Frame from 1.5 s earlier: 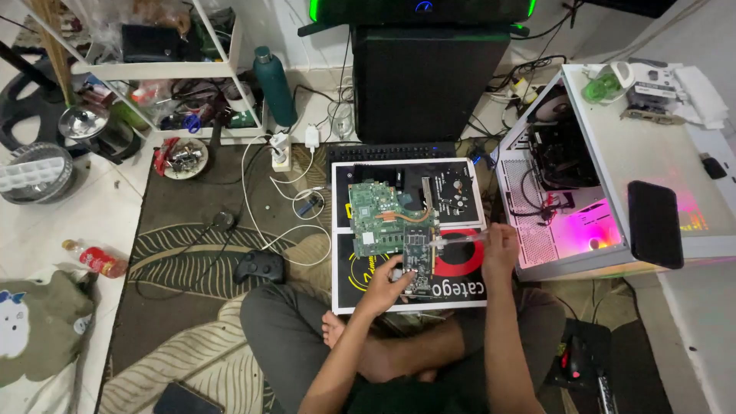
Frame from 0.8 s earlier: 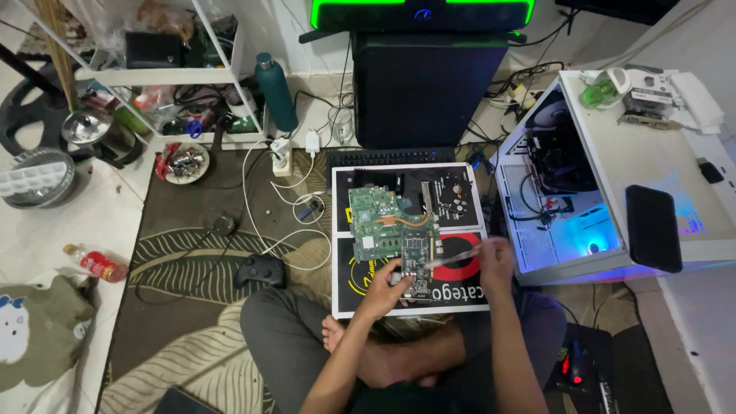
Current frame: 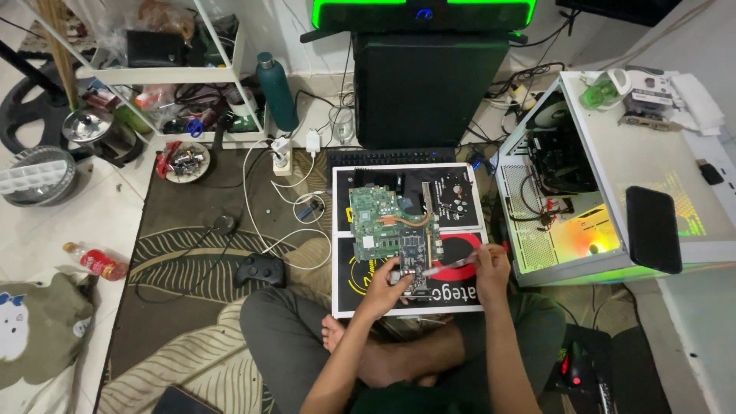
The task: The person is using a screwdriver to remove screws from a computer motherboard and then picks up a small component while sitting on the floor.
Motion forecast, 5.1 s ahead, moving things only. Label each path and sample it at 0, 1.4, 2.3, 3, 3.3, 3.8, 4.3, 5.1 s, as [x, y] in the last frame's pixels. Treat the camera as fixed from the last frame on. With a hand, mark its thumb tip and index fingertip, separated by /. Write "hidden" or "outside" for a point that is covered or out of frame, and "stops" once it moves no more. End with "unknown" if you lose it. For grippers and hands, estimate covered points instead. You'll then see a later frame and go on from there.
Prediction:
thin red-handled brush: [455, 265] [439, 278] [443, 271] [439, 275] [449, 268] [437, 277] [452, 267] [438, 276]
right hand: [483, 245]/[482, 248] [462, 259]/[460, 264] [466, 253]/[466, 256] [465, 253]/[462, 256] [476, 249]/[474, 250] [461, 255]/[461, 258] [479, 250]/[479, 253] [462, 257]/[461, 261]

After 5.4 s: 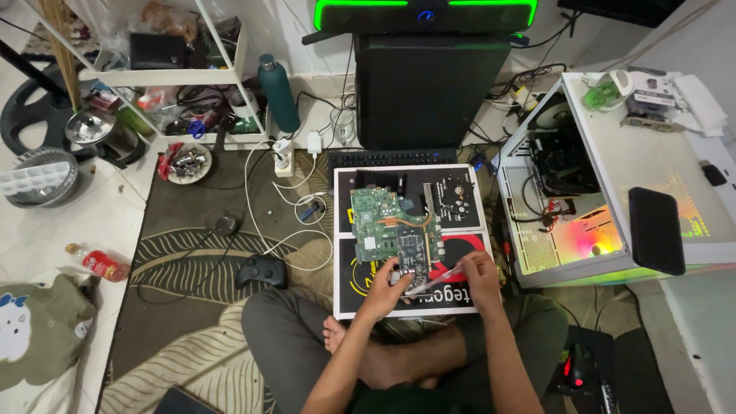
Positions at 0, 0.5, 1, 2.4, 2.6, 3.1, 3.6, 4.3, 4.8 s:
thin red-handled brush: [440, 277] [458, 267] [441, 277] [454, 268] [442, 275] [463, 263] [447, 276] [456, 266] [441, 275]
right hand: [464, 259]/[463, 265] [484, 251]/[483, 254] [468, 258]/[467, 259] [479, 251]/[479, 252] [463, 258]/[463, 262] [494, 248]/[493, 252] [474, 258]/[475, 261] [483, 251]/[484, 253] [466, 256]/[465, 259]

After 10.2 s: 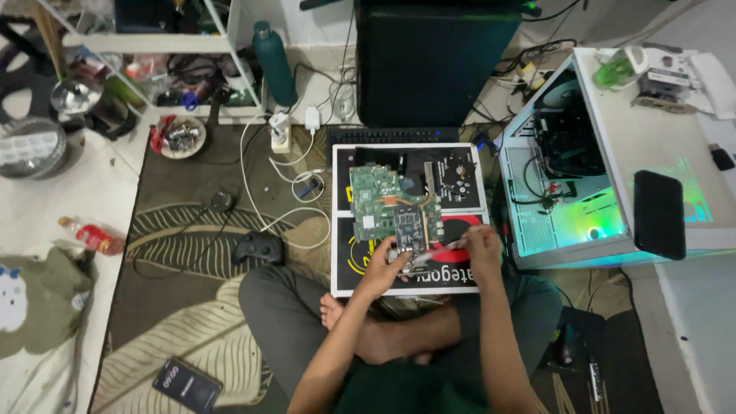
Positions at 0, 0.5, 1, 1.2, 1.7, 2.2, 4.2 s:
small dark graphics card: [409, 240] [412, 242] [412, 242] [414, 245] [415, 243] [418, 245] [418, 255]
right hand: [469, 225]/[464, 233] [457, 234]/[457, 237] [459, 232]/[462, 238] [455, 237]/[456, 236] [477, 227]/[477, 230] [473, 226]/[473, 233] [470, 230]/[471, 234]

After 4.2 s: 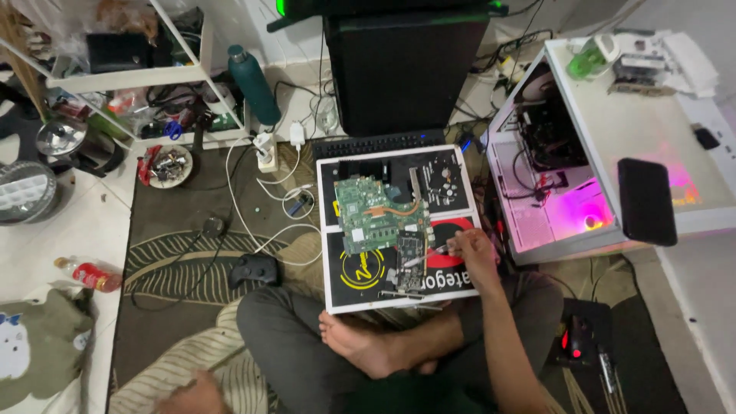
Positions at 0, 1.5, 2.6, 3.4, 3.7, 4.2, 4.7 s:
thin red-handled brush: [435, 252] [438, 256] [434, 251] [449, 245] [439, 254] [439, 250] [431, 258]

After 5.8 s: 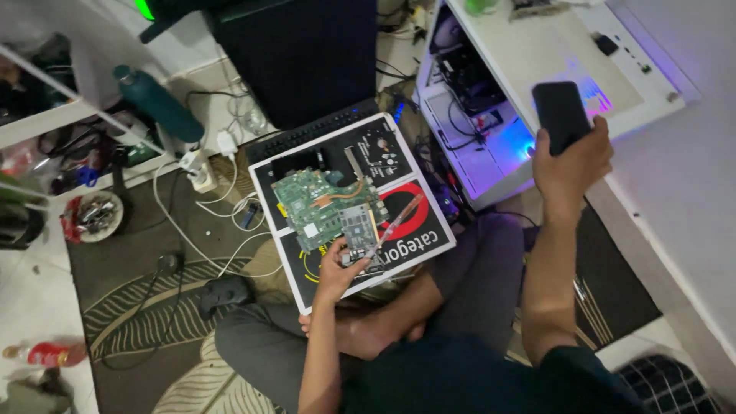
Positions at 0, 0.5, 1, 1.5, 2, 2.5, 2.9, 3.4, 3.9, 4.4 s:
right hand: [541, 135]/[595, 116] [540, 132]/[611, 130] [543, 134]/[611, 124] [464, 185]/[492, 167] [403, 205]/[399, 216] [403, 199]/[401, 206] [410, 188]/[408, 202] [402, 191]/[403, 206] [395, 199]/[396, 214] [397, 183]/[397, 191]

